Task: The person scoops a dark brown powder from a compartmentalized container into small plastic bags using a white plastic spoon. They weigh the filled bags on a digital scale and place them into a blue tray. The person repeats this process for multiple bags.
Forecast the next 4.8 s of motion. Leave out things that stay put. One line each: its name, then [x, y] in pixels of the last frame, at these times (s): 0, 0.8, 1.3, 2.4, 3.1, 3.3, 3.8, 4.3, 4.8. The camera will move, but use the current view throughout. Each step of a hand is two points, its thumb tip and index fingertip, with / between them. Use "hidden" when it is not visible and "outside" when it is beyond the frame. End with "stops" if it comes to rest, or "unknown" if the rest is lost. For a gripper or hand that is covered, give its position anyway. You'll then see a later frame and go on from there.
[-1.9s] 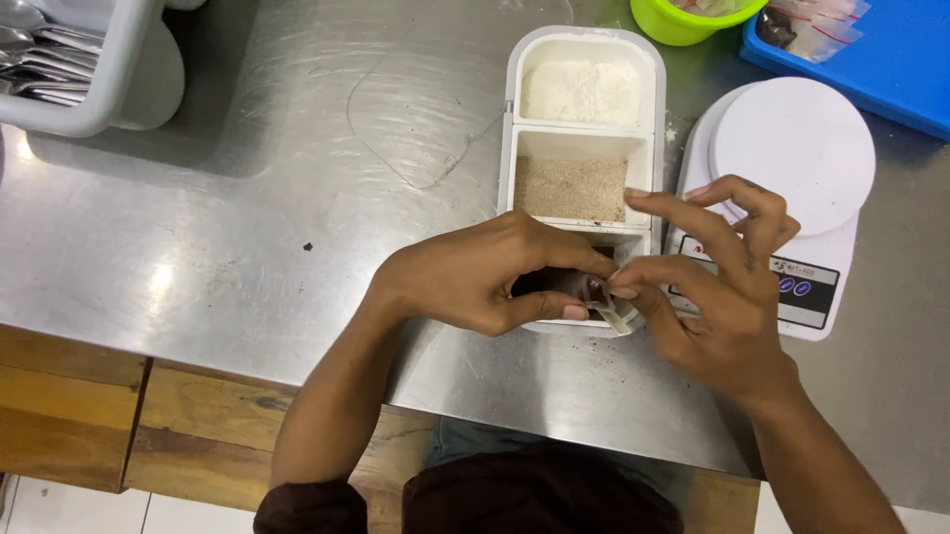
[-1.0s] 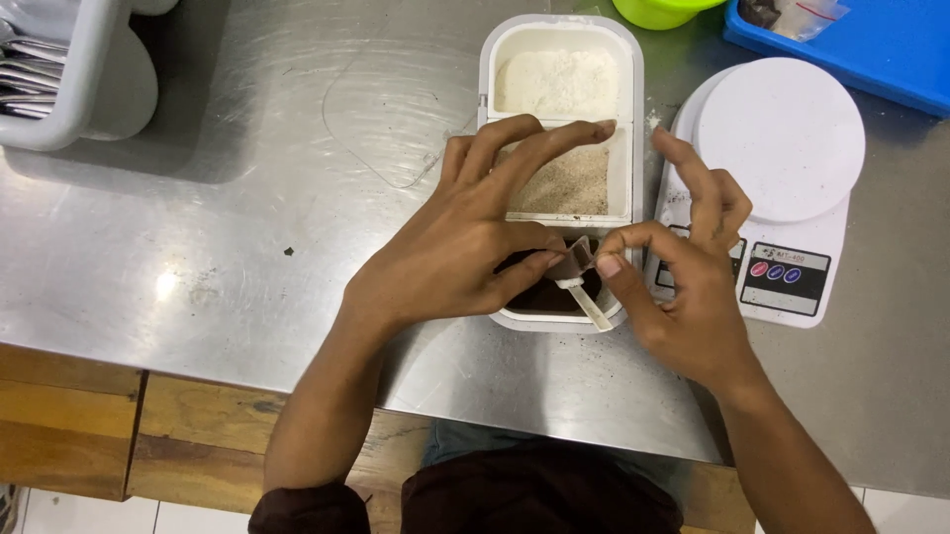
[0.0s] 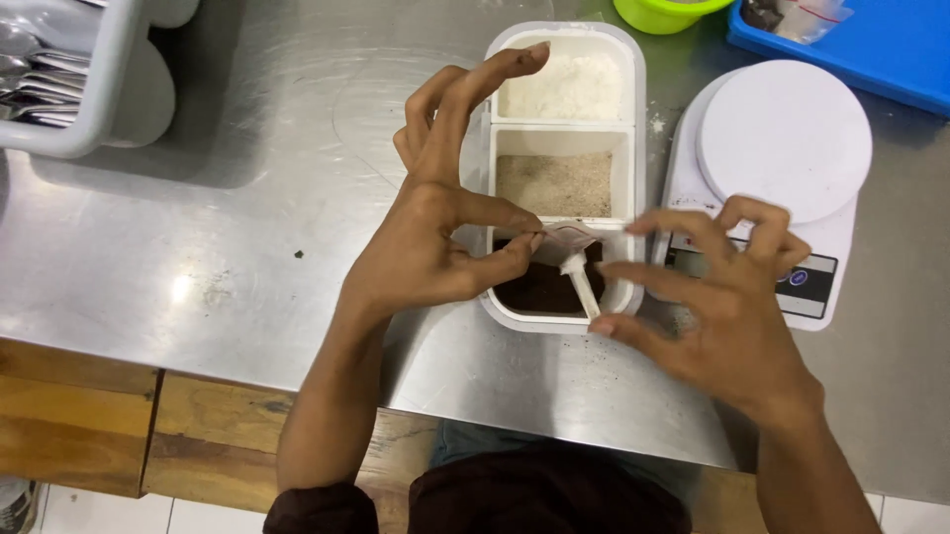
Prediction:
small clear zip bag of brown powder: [564, 240] [560, 241] [545, 242] [556, 278] [562, 264] [565, 265] [572, 257] [561, 250] [553, 234]
white plastic spoon: [583, 289] [561, 264] [630, 256] [624, 256] [611, 256] [607, 261] [611, 255] [614, 246] [655, 247]
left hand: [549, 241]/[559, 250] [549, 243]/[562, 249] [533, 244]/[541, 251] [556, 282]/[551, 289] [550, 268]/[552, 276] [556, 269]/[558, 276] [558, 262]/[564, 261] [554, 248]/[560, 252] [538, 232]/[550, 238]
right hand: [594, 321]/[607, 281] [593, 248]/[599, 235] [695, 227]/[710, 209] [689, 227]/[704, 215] [700, 227]/[674, 239] [714, 239]/[660, 248] [693, 239]/[673, 261] [692, 234]/[689, 246] [699, 236]/[727, 212]

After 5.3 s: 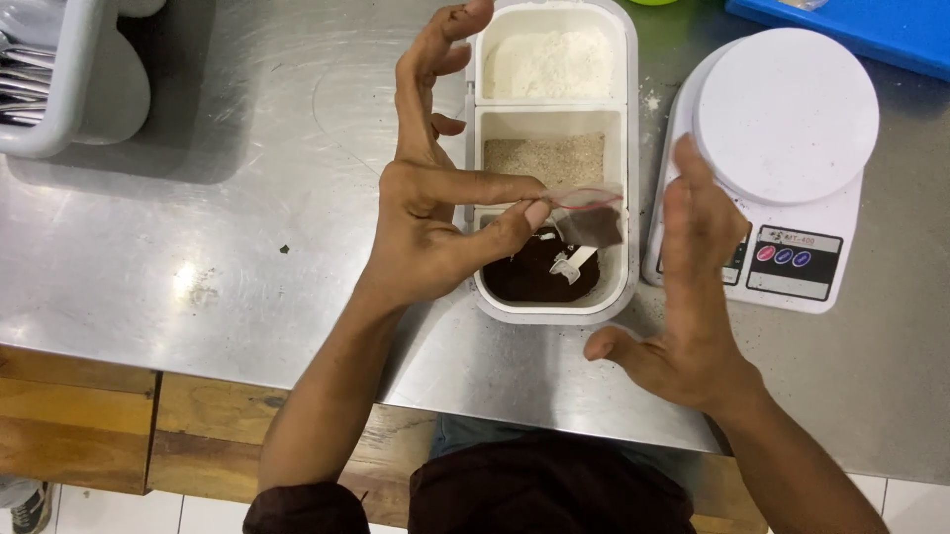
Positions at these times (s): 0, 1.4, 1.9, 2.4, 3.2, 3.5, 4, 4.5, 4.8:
small clear zip bag of brown powder: [589, 217] [551, 211] [536, 200] [520, 206] [554, 256] [553, 257] [553, 261] [550, 258] [546, 254]
white plastic spoon: [576, 261] [576, 261] [557, 222] [584, 233] [636, 226] [629, 224] [630, 230] [617, 224] [613, 224]
left hand: [548, 204]/[555, 188] [532, 199]/[544, 190] [523, 185]/[537, 186] [509, 186]/[518, 198] [537, 257]/[546, 269] [539, 260]/[550, 266] [535, 262]/[544, 275] [546, 264]/[545, 275] [538, 258]/[553, 262]
right hand: [584, 349]/[656, 199] [600, 226]/[618, 194] [602, 222]/[615, 205] [643, 221]/[660, 200] [708, 199]/[725, 185] [699, 196]/[718, 181] [694, 200]/[709, 184] [677, 194]/[695, 175] [675, 194]/[692, 173]

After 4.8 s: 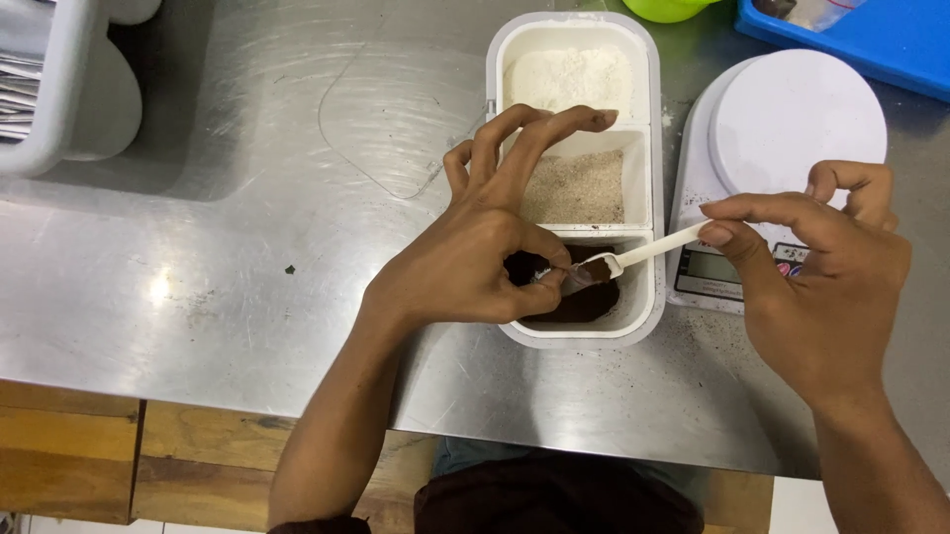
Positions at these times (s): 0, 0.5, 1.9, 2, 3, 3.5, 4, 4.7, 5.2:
small clear zip bag of brown powder: [576, 280] [577, 281] [584, 255] [590, 255] [607, 268] [608, 264] [590, 236] [619, 236] [606, 246]
white plastic spoon: [647, 251] [640, 258] [645, 263] [651, 261] [656, 265] [678, 262] [696, 259] [632, 306] [632, 306]
left hand: [569, 285]/[582, 288] [566, 281]/[580, 288] [574, 252]/[588, 252] [578, 252]/[588, 249] [595, 272]/[587, 274] [589, 270]/[602, 266] [579, 226]/[587, 218] [580, 222]/[580, 208] [576, 223]/[580, 207]
right hand: [702, 217]/[720, 197] [687, 233]/[703, 210] [716, 258]/[732, 253] [720, 253]/[744, 251] [720, 230]/[718, 230] [763, 218]/[771, 239] [758, 243]/[792, 229] [578, 333]/[686, 189] [634, 261]/[640, 226]

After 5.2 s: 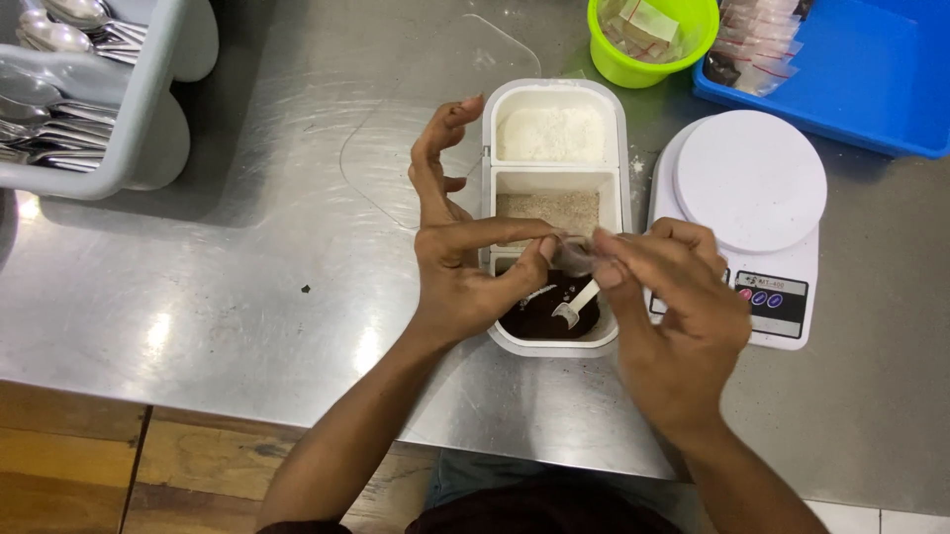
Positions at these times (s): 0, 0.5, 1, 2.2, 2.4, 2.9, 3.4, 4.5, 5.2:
small clear zip bag of brown powder: [574, 257] [577, 259] [577, 246] [555, 226] [554, 220] [547, 249] [562, 268] [551, 245] [538, 240]
white plastic spoon: [583, 298] [583, 298] [583, 298] [585, 290] [575, 298] [621, 267] [644, 259] [610, 287] [606, 282]
left hand: [550, 237]/[553, 224] [559, 242]/[567, 233] [588, 273]/[593, 193] [578, 247]/[567, 191] [578, 243]/[565, 187] [561, 274]/[568, 222] [580, 287]/[589, 240] [576, 269]/[573, 213] [560, 259]/[565, 211]
right hand: [598, 269]/[603, 241] [585, 278]/[597, 253] [597, 264]/[605, 244] [604, 279]/[617, 271] [600, 301]/[608, 288] [663, 254]/[674, 242] [695, 251]/[724, 241] [653, 285]/[669, 285] [652, 272]/[667, 259]

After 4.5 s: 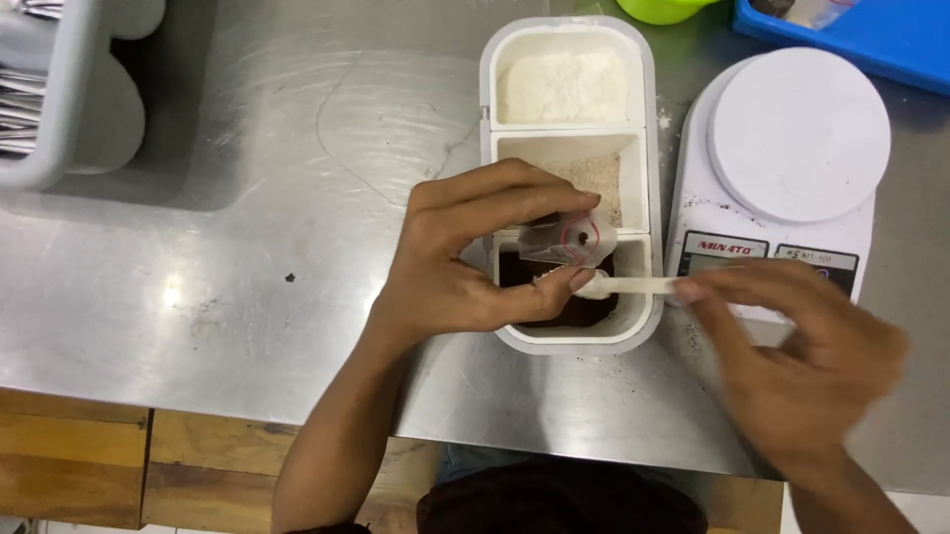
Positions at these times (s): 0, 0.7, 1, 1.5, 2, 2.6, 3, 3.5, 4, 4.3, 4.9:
small clear zip bag of brown powder: [566, 240] [549, 233] [549, 242] [562, 253] [561, 266] [553, 208] [582, 223] [608, 229] [636, 233] [641, 262] [636, 248]
white plastic spoon: [635, 285] [625, 275] [702, 257] [671, 238] [681, 254] [667, 279] [587, 277] stops
left hand: [595, 268]/[593, 202] [575, 253]/[582, 197] [577, 271]/[586, 215] [588, 280]/[606, 220] [595, 294]/[613, 234] [527, 179]/[596, 179] [556, 199]/[615, 182] [585, 242]/[621, 160] [635, 352]/[615, 155] [660, 315]/[636, 172] [667, 340]/[638, 158]
right hand: [683, 274]/[703, 274] [681, 257]/[701, 241] [781, 233]/[814, 228] [744, 211]/[790, 207] [826, 259]/[796, 282] [740, 277]/[775, 260] [619, 248]/[634, 221] [635, 233]/[633, 226] [686, 234]/[697, 227] [676, 245]/[693, 245] [690, 212]/[693, 218]

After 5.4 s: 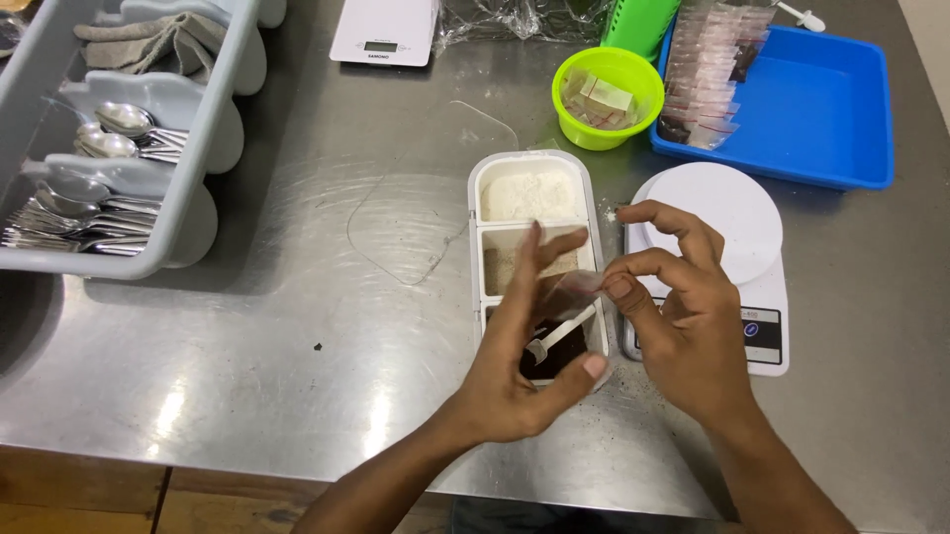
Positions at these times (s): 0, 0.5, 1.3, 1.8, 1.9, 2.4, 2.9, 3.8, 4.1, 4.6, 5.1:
small clear zip bag of brown powder: [572, 295] [579, 297] [584, 304] [570, 292] [579, 298] [679, 258] [698, 227] stops
left hand: [601, 357]/[548, 224] [593, 325]/[605, 286] [589, 327]/[605, 303] [577, 314]/[581, 286] [582, 318]/[588, 308] [559, 291]/[555, 249] [479, 267]/[463, 218] [448, 265]/[433, 212] [447, 263]/[431, 213] [456, 264]/[444, 216] [466, 265]/[456, 219]
right hand: [608, 274]/[601, 279] [614, 270]/[616, 266] [596, 279]/[593, 260] [602, 353]/[607, 254] [622, 323]/[626, 244] [713, 248]/[718, 239] [740, 205]/[746, 195] [862, 213]/[856, 206] [847, 213]/[842, 208] [728, 215]/[740, 204] [727, 220]/[736, 221]

